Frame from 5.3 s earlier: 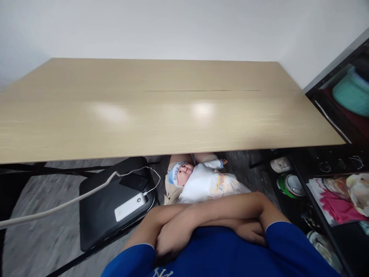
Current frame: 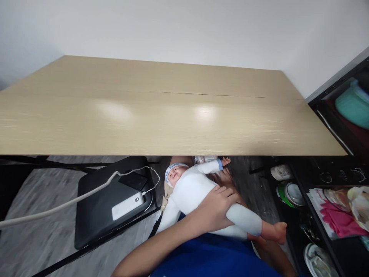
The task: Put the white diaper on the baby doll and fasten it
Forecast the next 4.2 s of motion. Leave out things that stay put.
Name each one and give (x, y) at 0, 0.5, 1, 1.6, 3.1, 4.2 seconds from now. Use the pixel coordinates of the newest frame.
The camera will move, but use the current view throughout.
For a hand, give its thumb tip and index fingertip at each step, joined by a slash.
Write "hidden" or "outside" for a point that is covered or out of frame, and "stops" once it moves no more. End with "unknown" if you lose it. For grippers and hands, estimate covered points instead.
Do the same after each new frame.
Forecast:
baby doll in white clothes: (203, 197) (202, 198) (204, 200) (208, 213) (210, 157) (205, 123)
left hand: (240, 222)/(237, 206) (236, 220)/(240, 214) (209, 224)/(215, 205) (175, 223)/(170, 213) (182, 144)/(176, 139) (182, 115)/(173, 111)

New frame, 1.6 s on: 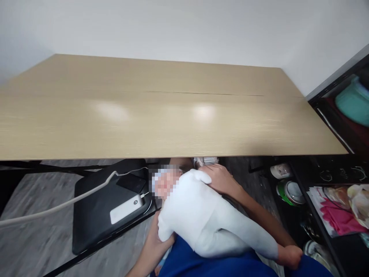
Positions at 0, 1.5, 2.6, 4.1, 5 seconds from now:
baby doll in white clothes: (209, 215) (210, 158) (203, 120) (194, 87) (194, 88)
left hand: (175, 227)/(169, 217) (181, 146)/(174, 141) (180, 115)/(171, 111) (174, 90)/(167, 83) (167, 92)/(161, 86)
right hand: (201, 179)/(199, 176) (233, 144)/(234, 143) (222, 114)/(224, 111) (214, 92)/(219, 84) (222, 95)/(224, 90)

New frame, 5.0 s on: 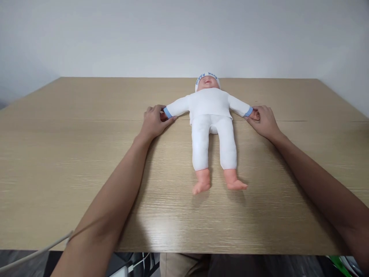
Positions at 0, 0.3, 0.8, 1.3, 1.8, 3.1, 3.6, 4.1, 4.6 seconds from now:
white diaper: (236, 269) (236, 269) (236, 269) (236, 269) (236, 269) outside outside outside (228, 263)
left hand: (174, 118)/(167, 110) (172, 119)/(166, 110) (164, 118)/(162, 114) (166, 130)/(163, 120) (167, 147)/(166, 137) outside outside/(218, 269) outside/(211, 253) outside/(209, 272)
right hand: (246, 119)/(249, 111) (249, 120)/(250, 109) (250, 122)/(252, 113) (251, 128)/(254, 118) (254, 147)/(251, 137) outside outside outside (201, 238)/(207, 200)

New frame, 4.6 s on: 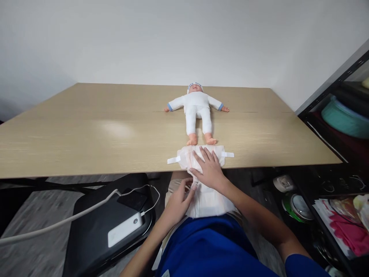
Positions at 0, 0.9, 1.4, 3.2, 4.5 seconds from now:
baby doll in white clothes: (197, 106) (197, 106) (196, 106) (197, 97) (196, 101)
white diaper: (204, 178) (200, 167) (199, 164) hidden (194, 126)
left hand: (195, 185)/(194, 183) (198, 141)/(210, 137) (205, 135)/(210, 135) (199, 100)/(200, 92) (198, 108)/(200, 99)

